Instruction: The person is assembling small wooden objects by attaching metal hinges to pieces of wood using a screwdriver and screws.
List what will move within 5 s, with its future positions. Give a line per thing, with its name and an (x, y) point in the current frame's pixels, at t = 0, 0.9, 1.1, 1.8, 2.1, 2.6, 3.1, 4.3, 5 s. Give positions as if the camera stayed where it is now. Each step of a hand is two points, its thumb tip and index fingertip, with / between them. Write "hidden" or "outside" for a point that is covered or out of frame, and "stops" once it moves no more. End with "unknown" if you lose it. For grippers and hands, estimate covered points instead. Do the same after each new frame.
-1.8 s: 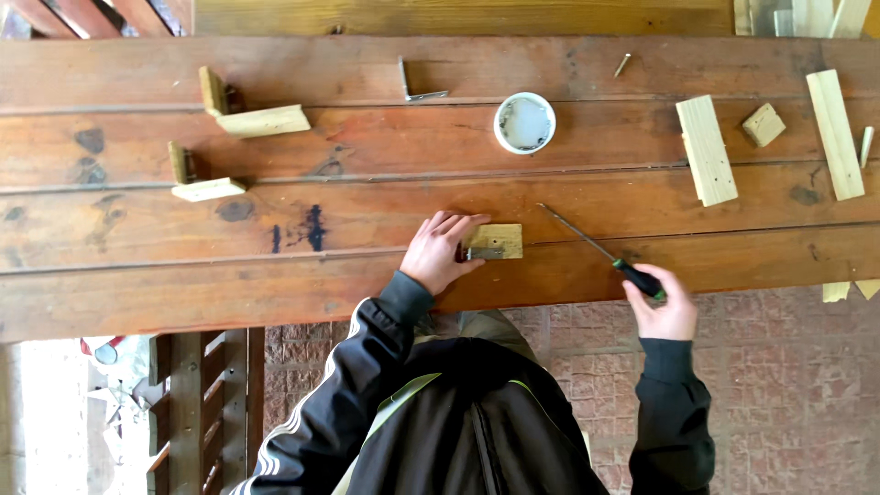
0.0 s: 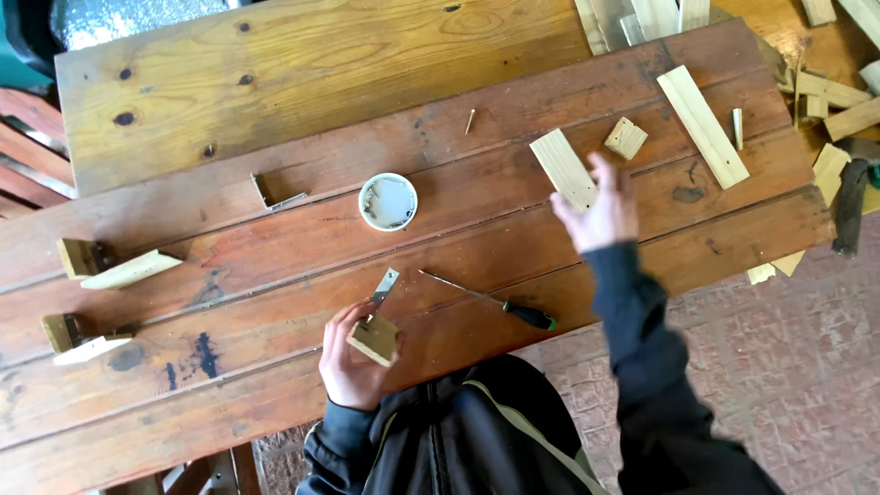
small wood block with metal bracket: (374, 337) (305, 387) (302, 397) (320, 380) (322, 370) (359, 331) (364, 330) stops
rectangular wood plank with holes: (565, 170) (420, 288) (400, 299) (379, 314) (373, 315) stops
left hand: (412, 334)/(375, 305) (339, 387)/(310, 351) (330, 398)/(303, 365) (340, 395)/(320, 354) (351, 377)/(320, 343) (365, 356)/(360, 310) (370, 352)/(366, 310) (376, 348)/(368, 308) (375, 346)/(366, 307)
right hand: (563, 186)/(587, 169) (422, 287)/(443, 267) (413, 306)/(426, 289) (392, 344)/(386, 304) (390, 313)/(413, 315) (403, 319)/(392, 292) (403, 318)/(394, 293) (404, 315)/(393, 293) (408, 309)/(396, 291)

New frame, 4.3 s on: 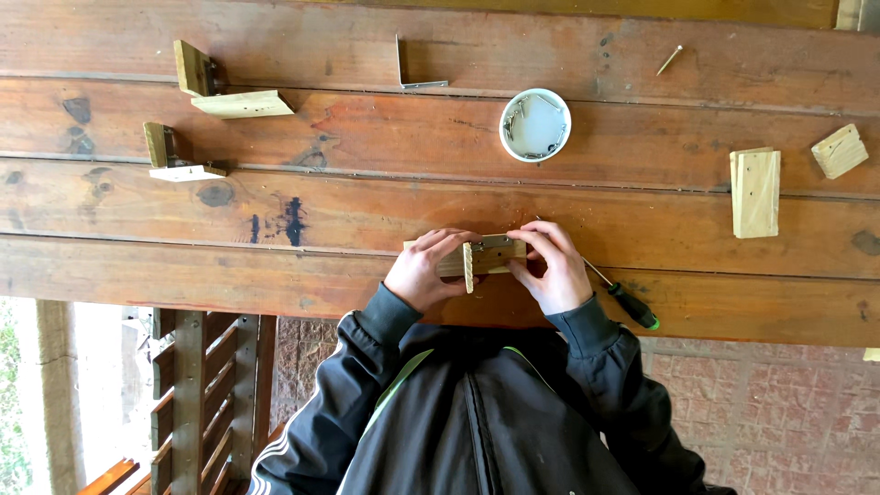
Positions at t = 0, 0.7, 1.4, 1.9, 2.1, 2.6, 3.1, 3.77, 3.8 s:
small metal screw: hidden hidden hidden hidden hidden hidden (543, 157) (484, 245) (484, 244)
right hand: (509, 262)/(507, 235) (512, 256)/(508, 234) (557, 177)/(554, 164) (519, 111)/(521, 107) (518, 124)/(515, 115) (534, 129)/(536, 121) (524, 155)/(527, 153) (483, 249)/(481, 238) (483, 248)/(482, 237)

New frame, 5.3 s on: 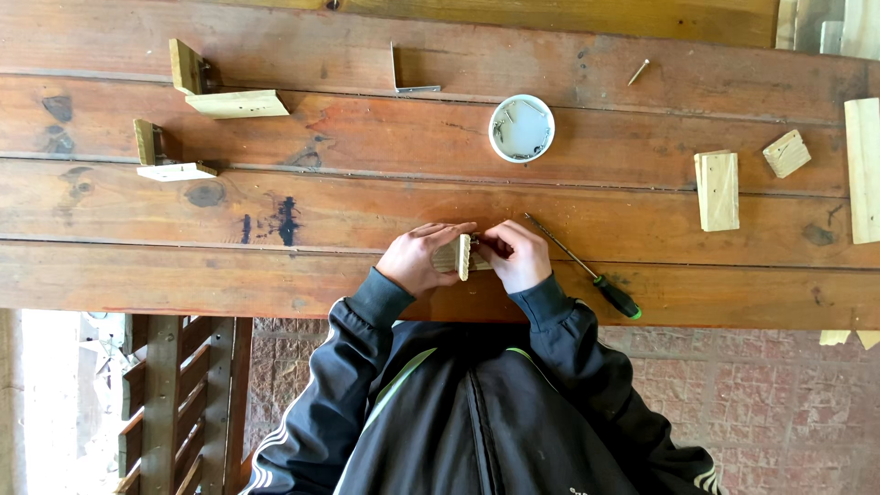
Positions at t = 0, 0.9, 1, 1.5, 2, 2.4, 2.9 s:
left hand: (456, 278)/(469, 230) (457, 276)/(468, 220) (456, 276)/(468, 211) (455, 273)/(462, 202) (456, 273)/(463, 203) (455, 276)/(463, 232) (453, 276)/(462, 236)

